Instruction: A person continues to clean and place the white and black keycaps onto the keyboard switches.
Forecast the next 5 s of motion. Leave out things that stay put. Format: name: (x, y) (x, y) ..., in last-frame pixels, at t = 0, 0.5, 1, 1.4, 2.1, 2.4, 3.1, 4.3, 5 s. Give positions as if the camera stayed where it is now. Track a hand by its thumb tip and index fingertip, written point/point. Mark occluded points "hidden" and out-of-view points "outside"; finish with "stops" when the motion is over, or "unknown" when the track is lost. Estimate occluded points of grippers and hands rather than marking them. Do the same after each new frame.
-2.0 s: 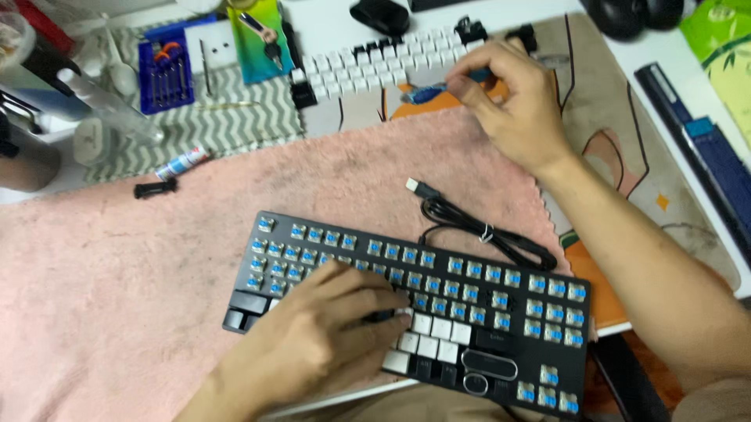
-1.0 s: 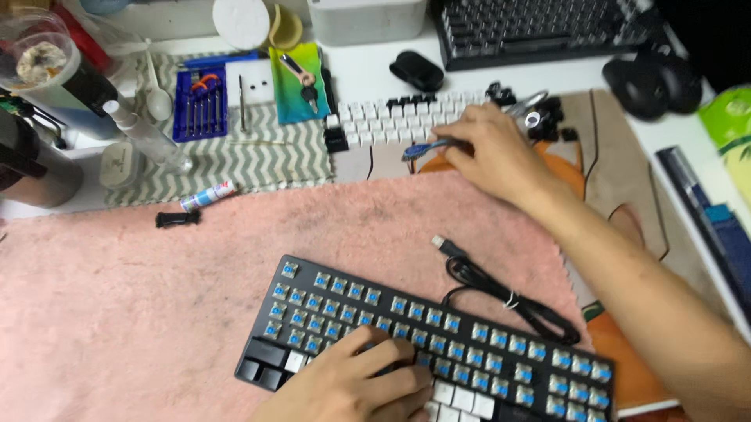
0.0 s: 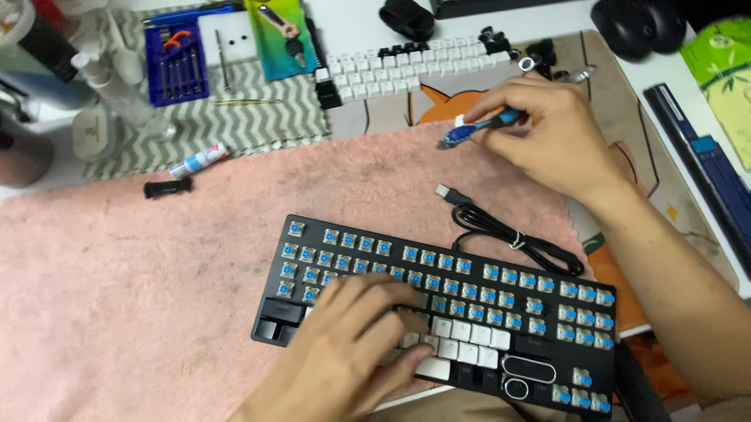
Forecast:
blue toothbrush: (516, 114) (490, 125) (492, 132) (492, 136) (490, 138) (491, 138) (488, 139) (493, 136) (474, 161)
white keycap: (461, 122) (436, 138) (443, 140) (446, 142) (444, 145) (445, 145) (442, 145) (443, 144) (422, 179)
left hand: (434, 349)/(422, 329) (439, 292)/(436, 283) (461, 331)/(439, 326) (446, 332)/(444, 317) (443, 333)/(445, 314) (454, 333)/(452, 318) (452, 328)/(443, 338) (450, 385)/(445, 326) (417, 196)/(418, 197)
right hand: (477, 130)/(468, 119) (436, 155)/(440, 130) (447, 150)/(450, 133) (456, 151)/(454, 136) (456, 155)/(452, 140) (455, 156)/(453, 142) (455, 153)/(450, 143) (450, 151)/(452, 139) (435, 200)/(447, 166)

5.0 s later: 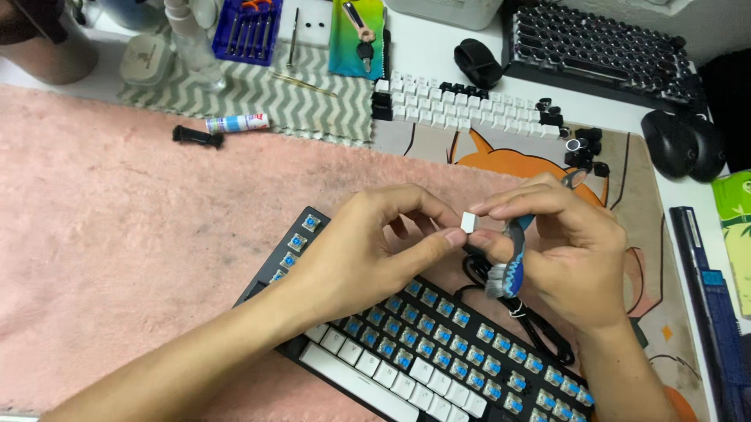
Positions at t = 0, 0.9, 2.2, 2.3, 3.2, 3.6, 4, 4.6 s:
blue toothbrush: (524, 223) (518, 201) (535, 185) (534, 184) (527, 193) stops
white keycap: (468, 222) (444, 219) (417, 209) (422, 222) (373, 341) (359, 348) (358, 342) (378, 363)
left hand: (462, 237)/(460, 238) (435, 229)/(437, 228) (418, 215)/(396, 227) (426, 236)/(417, 214) (404, 355)/(415, 331) (382, 381)/(413, 354) (385, 378)/(415, 352) (418, 381)/(429, 357)
right hand: (471, 245)/(496, 217) (489, 212)/(483, 198) (504, 179)/(499, 183) (504, 175)/(498, 181) (501, 178)/(497, 186) stops

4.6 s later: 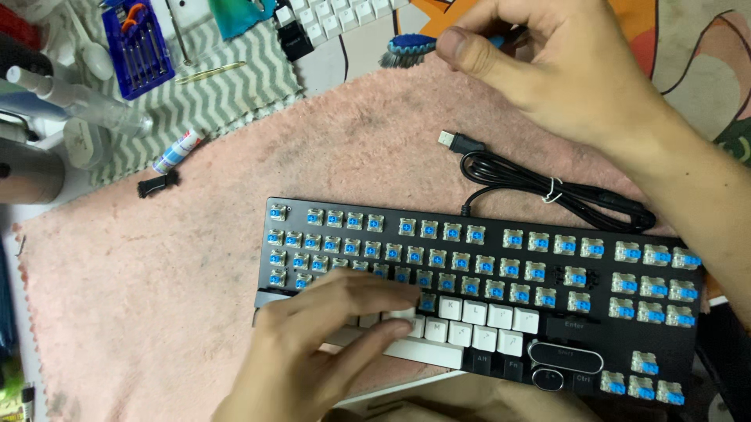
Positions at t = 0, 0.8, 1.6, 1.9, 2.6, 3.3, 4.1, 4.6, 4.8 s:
blue toothbrush: (487, 41) (506, 15) outside outside outside (305, 82) (365, 58) (377, 38) (367, 63)
white keycap: (401, 312) (430, 298) (438, 295) stops
white keycap: outside outside outside outside outside (284, 115) (313, 143) (314, 141) (311, 133)
left hand: (410, 333)/(413, 305) (430, 346)/(433, 319) (443, 336)/(461, 306) (469, 317)/(461, 297) (272, 150)/(268, 139) (236, 139)/(263, 128) (289, 165)/(287, 162) (291, 161)/(284, 165) (284, 161)/(290, 150)
right hand: (443, 44)/(446, 50) (453, 16)/(453, 25) outside outside (420, 5)/outside (287, 129)/(258, 111) (343, 109)/(344, 88) (345, 82)/(348, 63) (346, 128)/(338, 98)

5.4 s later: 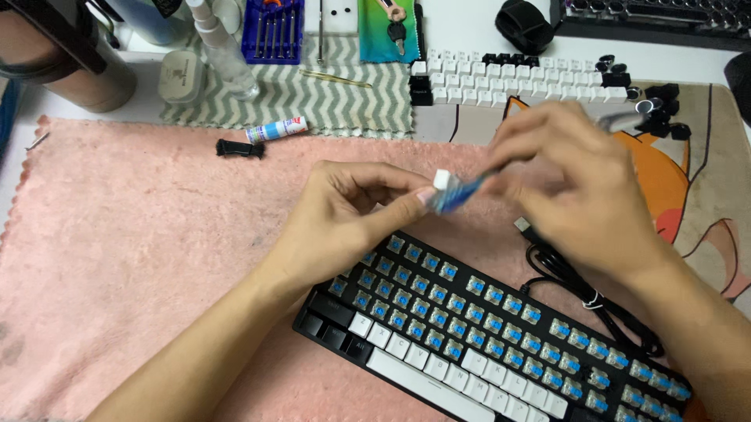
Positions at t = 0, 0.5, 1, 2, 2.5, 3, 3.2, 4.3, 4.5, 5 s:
blue toothbrush: (526, 157) (545, 163) (539, 157) (605, 135) (621, 145) (628, 145) (632, 143) (553, 102) (546, 106) (494, 160)
white keycap: (444, 179) (448, 191) (451, 211) (462, 242) (485, 352) (485, 358) (484, 360) (454, 349) stops
white keycap: (483, 97) (483, 97) (483, 97) (483, 97) (483, 97) (483, 97) (483, 97) (500, 107) (499, 112) (438, 174)
left hand: (430, 202)/(441, 193) (433, 196)/(446, 204) (437, 215)/(452, 229) (463, 257)/(477, 241) (483, 385)/(490, 371) (490, 386)/(487, 370) (488, 381)/(485, 370) (474, 261)/(465, 265) (446, 204)/(448, 219) (428, 197)/(430, 191)
right hand: (488, 182)/(491, 163) (496, 202)/(500, 173) (507, 186)/(499, 169) (566, 136)/(572, 130) (579, 140)/(588, 138) (596, 134)/(603, 140) (598, 134)/(605, 141) (512, 117)/(503, 95) (508, 118)/(501, 101) (472, 190)/(436, 165)

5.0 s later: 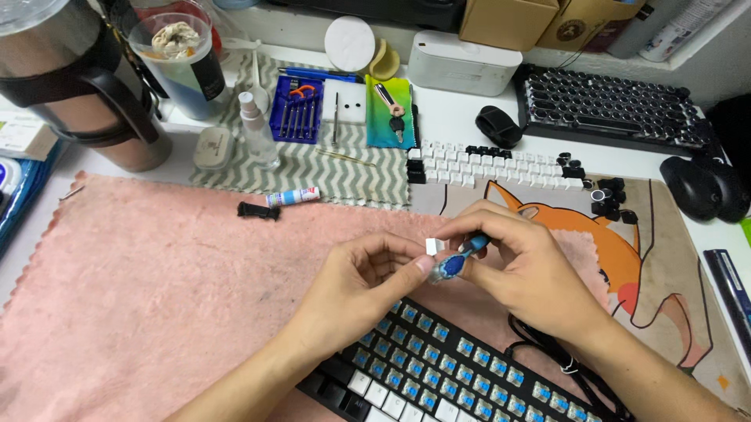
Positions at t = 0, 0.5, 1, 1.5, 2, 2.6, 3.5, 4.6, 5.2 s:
blue toothbrush: (481, 239) (497, 224) (511, 251) (520, 251) (527, 263) (520, 248) (530, 255) (533, 243) (542, 246)
white keycap: (434, 246) (428, 245) (433, 254) (435, 268) (454, 282) (444, 288) (414, 267) (409, 270) (407, 263)
left hand: (428, 266)/(429, 261) (421, 259)/(422, 262) (424, 269)/(425, 270) (430, 286)/(427, 285) (437, 291)/(445, 289) (435, 286)/(471, 289) (418, 271)/(409, 275) (409, 264)/(402, 271) (412, 269)/(405, 256)
right hand: (463, 262)/(435, 240) (498, 248)/(483, 239) (493, 262)/(474, 244) (488, 264)/(476, 249) (504, 279)/(493, 263) (498, 266)/(494, 249) (485, 275)/(484, 268) (497, 248)/(506, 252) (504, 253)/(512, 259)

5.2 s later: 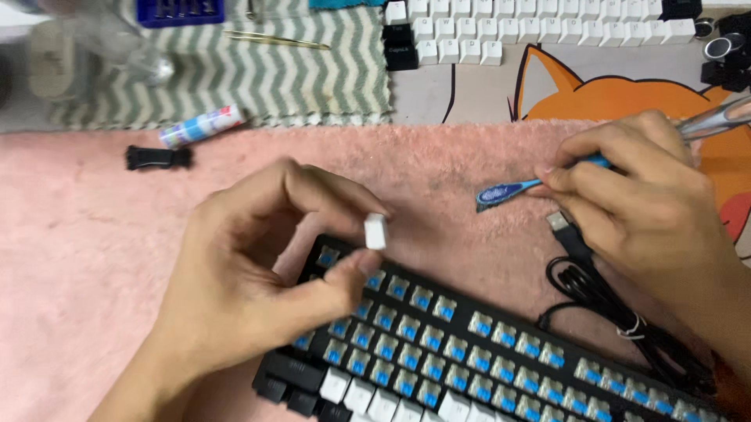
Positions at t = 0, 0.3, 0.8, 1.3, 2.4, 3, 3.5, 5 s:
blue toothbrush: (610, 158) (620, 159) (651, 147) (692, 135) (677, 48) (535, 69) (515, 134) (530, 236)
white keycap: (375, 231) (416, 393) outside outside hidden (429, 405) stops
white keycap: (492, 53) (492, 53) (492, 53) (492, 53) (492, 53) (465, 91) (436, 134) (379, 234)
left hand: (374, 258)/(356, 241) outside/(444, 406) outside outside outside outside (362, 220)/(382, 197) (356, 263)/(347, 251)
right hand: (543, 173)/(554, 182) (542, 179)/(556, 178) (563, 168)/(586, 159) (608, 138)/(627, 126) (647, 47)/(649, 37) (501, 78)/(500, 66) (438, 159)/(443, 125) (458, 240)/(442, 208)

